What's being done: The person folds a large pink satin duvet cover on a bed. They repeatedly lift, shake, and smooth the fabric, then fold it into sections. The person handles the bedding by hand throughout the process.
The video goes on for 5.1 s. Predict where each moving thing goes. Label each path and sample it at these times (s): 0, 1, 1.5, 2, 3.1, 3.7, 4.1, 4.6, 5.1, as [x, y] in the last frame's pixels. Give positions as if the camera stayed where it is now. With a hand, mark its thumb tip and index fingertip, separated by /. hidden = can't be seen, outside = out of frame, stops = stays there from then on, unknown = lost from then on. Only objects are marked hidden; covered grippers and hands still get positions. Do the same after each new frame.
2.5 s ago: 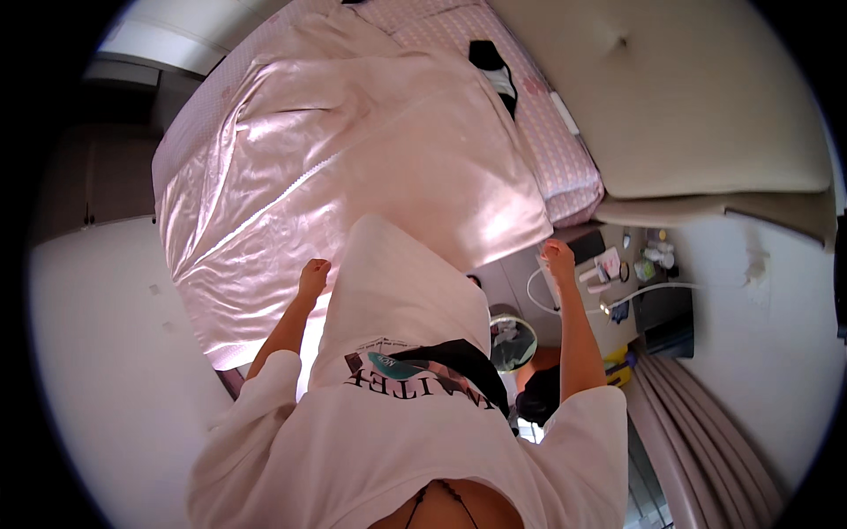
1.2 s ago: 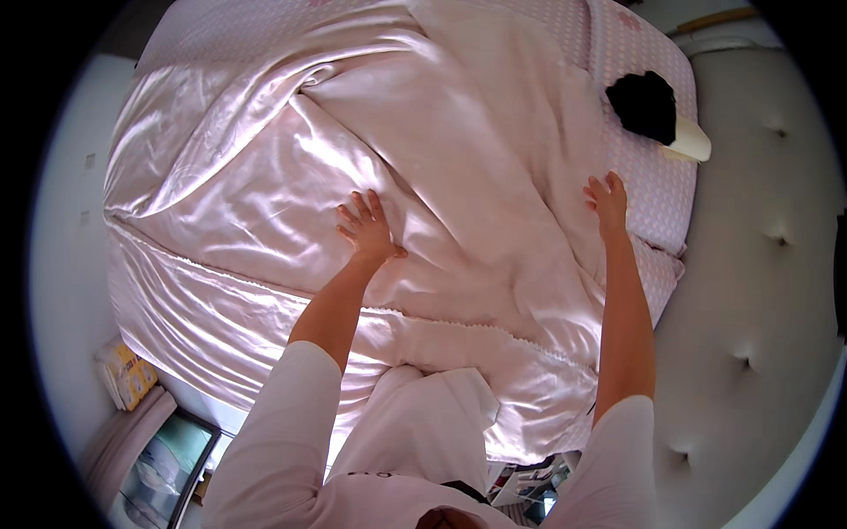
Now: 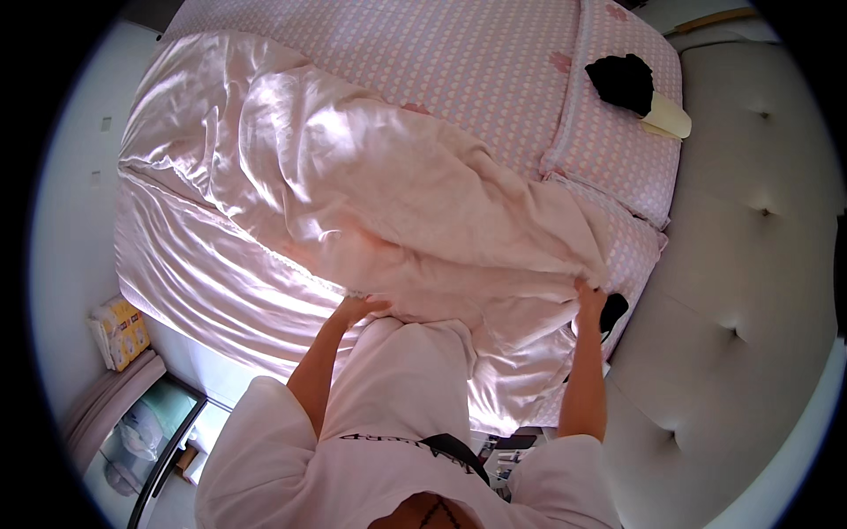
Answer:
pink satin duvet cover: [364, 238] [400, 225] [410, 236] [386, 230] [417, 222] [445, 237] [453, 241] [463, 239] [467, 237]
left hand: [378, 291]/[376, 279] [439, 221]/[440, 222] [414, 259]/[413, 263] [392, 270]/[382, 273] [325, 221]/[325, 229] [362, 216]/[362, 219] [341, 226]/[340, 225] [528, 262]/[524, 248] [576, 290]/[572, 289]
right hand: [579, 278]/[589, 276] [637, 226]/[640, 236] [648, 278]/[651, 282] [647, 192]/[646, 194] [634, 166]/[639, 162] [602, 304]/[614, 303] [623, 330]/[633, 328] [561, 299]/[574, 284] [656, 225]/[641, 215]

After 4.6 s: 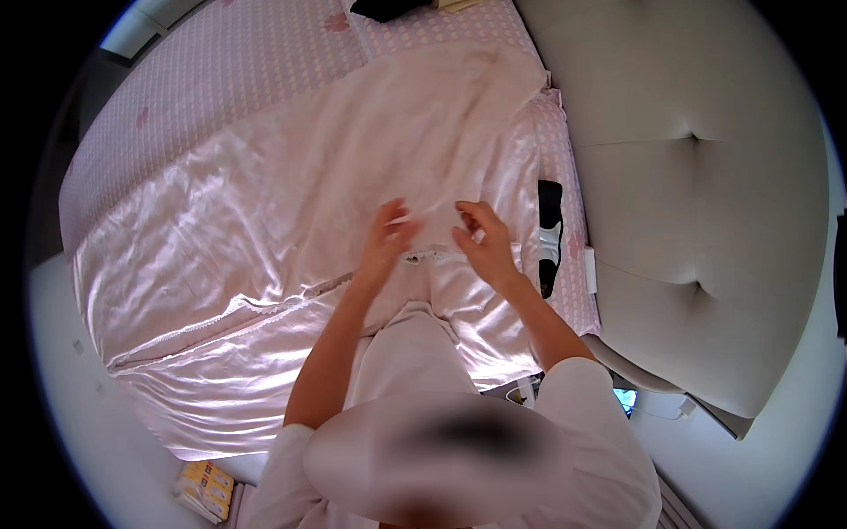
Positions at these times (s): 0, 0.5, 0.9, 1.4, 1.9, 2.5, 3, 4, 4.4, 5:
pink satin duvet cover: [331, 245] [339, 238] [356, 240] [316, 272] [316, 272] [316, 272] [316, 272] [336, 298] [332, 320] [333, 310]
left hand: [403, 220]/[398, 208] [455, 217]/[455, 216] [555, 258]/[552, 232] [321, 266]/[263, 258] unknown
right hand: [461, 231]/[463, 207] [528, 84]/[510, 86] [556, 35]/[571, 27] [472, 259]/[491, 208] [476, 260]/[496, 210] [476, 255]/[496, 207] [473, 257]/[490, 209] [521, 343]/[533, 335] [557, 355]/[563, 355] [539, 301]/[551, 299]

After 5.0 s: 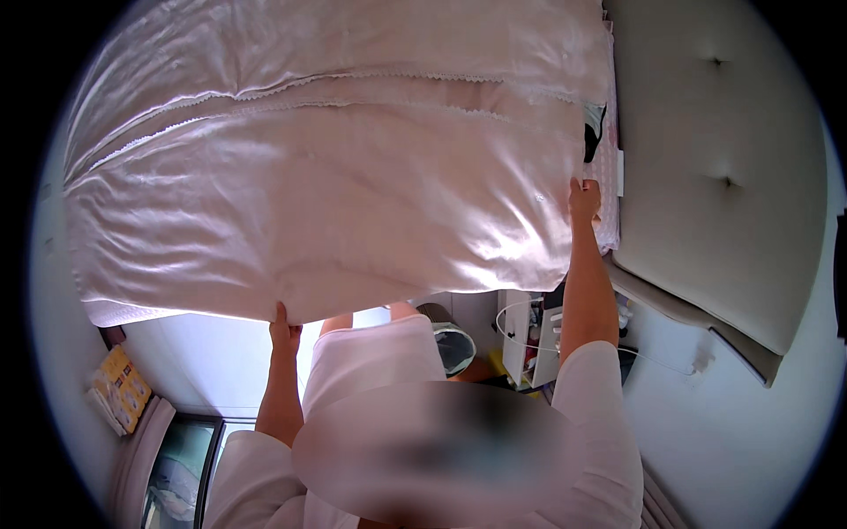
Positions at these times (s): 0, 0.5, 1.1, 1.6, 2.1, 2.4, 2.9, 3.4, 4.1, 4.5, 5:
pink satin duvet cover: [337, 145] [349, 148] [352, 123] [380, 108] [391, 107] [396, 95] [365, 169] [356, 181] [359, 217] [328, 219] [297, 213]
left hand: [279, 304]/[283, 302] [276, 310]/[279, 312] [285, 333]/[282, 346] [400, 149]/[366, 132] [402, 152]/[365, 133] [405, 151]/[370, 130] [357, 153]/[358, 150] [282, 137]/[286, 140] [309, 302]/[306, 297] [318, 291]/[321, 288] [345, 286]/[345, 285]
right hand: [573, 180]/[584, 185] [576, 167]/[582, 174] [579, 157]/[588, 160] [600, 62]/[609, 64] [584, 26]/[591, 36] [587, 15]/[593, 11] [562, 210]/[558, 198] [527, 242]/[540, 232] [539, 291]/[542, 287] [547, 291]/[553, 286] [536, 266]/[554, 255]

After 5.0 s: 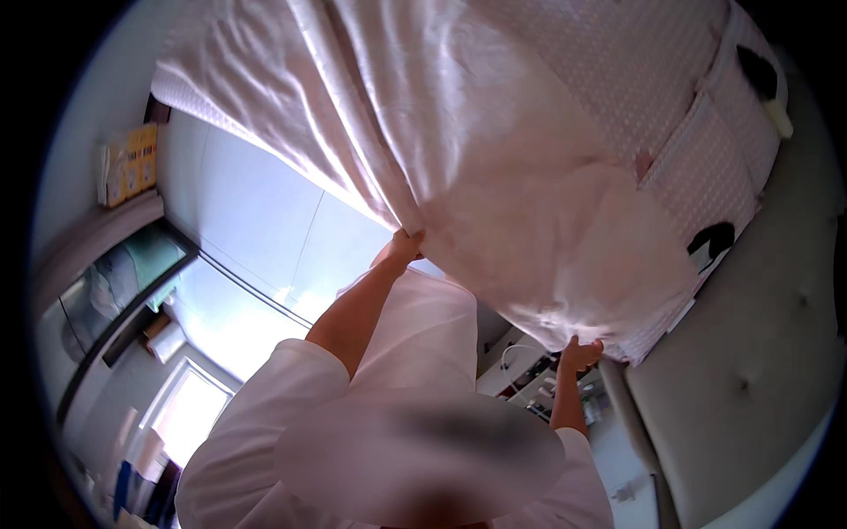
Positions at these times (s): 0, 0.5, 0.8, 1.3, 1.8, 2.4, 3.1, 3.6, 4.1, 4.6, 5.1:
pink satin duvet cover: [443, 145] [368, 97] [330, 75] [309, 28] [325, 32] [281, 27] [280, 42] [315, 45] [326, 49] [321, 91] [330, 81]
left hand: [424, 233]/[422, 231] [385, 251]/[387, 252] [307, 249]/[312, 249] [228, 242]/[233, 243] [188, 170]/[193, 172] outside [163, 51]/[169, 53] [175, 53]/[176, 60] [173, 55]/[175, 55] [171, 70]/[178, 73] [165, 69]/[162, 71]
right hand: [576, 335]/[594, 337] [416, 171]/[419, 155] [338, 125]/[344, 107] [298, 50]/[314, 40] outside [238, 49]/[241, 46] [252, 118]/[271, 121] [266, 120]/[267, 126] [263, 108]/[255, 110] [256, 121]/[264, 132] [228, 173]/[236, 185]

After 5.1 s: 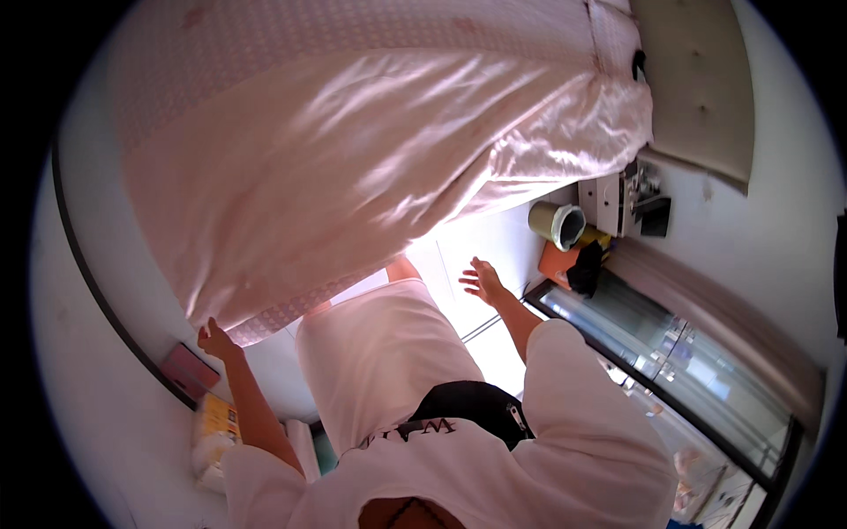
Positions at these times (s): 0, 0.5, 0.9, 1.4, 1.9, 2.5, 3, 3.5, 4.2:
pink satin duvet cover: [364, 165] [416, 126] [416, 126] [459, 138] [509, 138] [543, 128] [566, 128] [565, 123] [556, 121]
left hand: [213, 319]/[205, 328] [377, 276]/[369, 274] [464, 190]/[464, 194] [461, 188]/[456, 190] [482, 204]/[467, 221] [636, 129]/[646, 129] [633, 111]/[640, 112] [632, 95]/[637, 96] [630, 92]/[629, 78]
right hand: [475, 257]/[471, 263] [523, 251]/[515, 252] [577, 257]/[571, 256] [594, 195]/[589, 196] [601, 173]/[598, 176] [611, 167]/[606, 168] [616, 173]/[617, 174] [615, 175]/[616, 175] [617, 160]/[609, 159]

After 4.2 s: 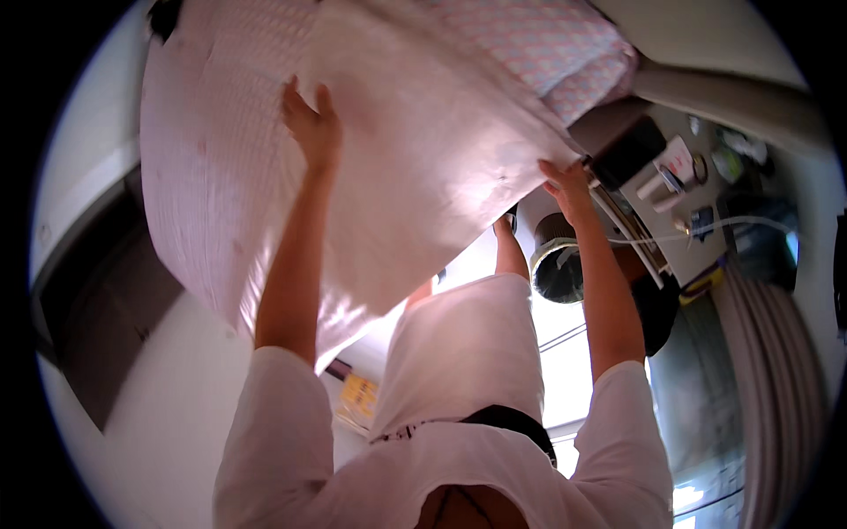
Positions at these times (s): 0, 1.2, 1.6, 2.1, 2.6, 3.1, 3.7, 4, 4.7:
pink satin duvet cover: [397, 172] [316, 270] [331, 272] [315, 291] [316, 289] [311, 303] [309, 313] [315, 306] [325, 289]
left hand: [325, 87]/[293, 78] [300, 313]/[321, 296] [349, 313]/[342, 302] [329, 344]/[317, 333] [345, 334]/[343, 333] [349, 336]/[339, 332] [336, 357]/[332, 355] [349, 343]/[360, 347] [353, 338]/[359, 333]
right hand: [542, 168]/[555, 152] [325, 351]/[317, 335] [303, 266]/[304, 238] [275, 284]/[263, 258] [290, 263]/[281, 250] [267, 279]/[268, 248] [276, 296]/[258, 282] [278, 299]/[266, 281] [279, 202]/[278, 178]

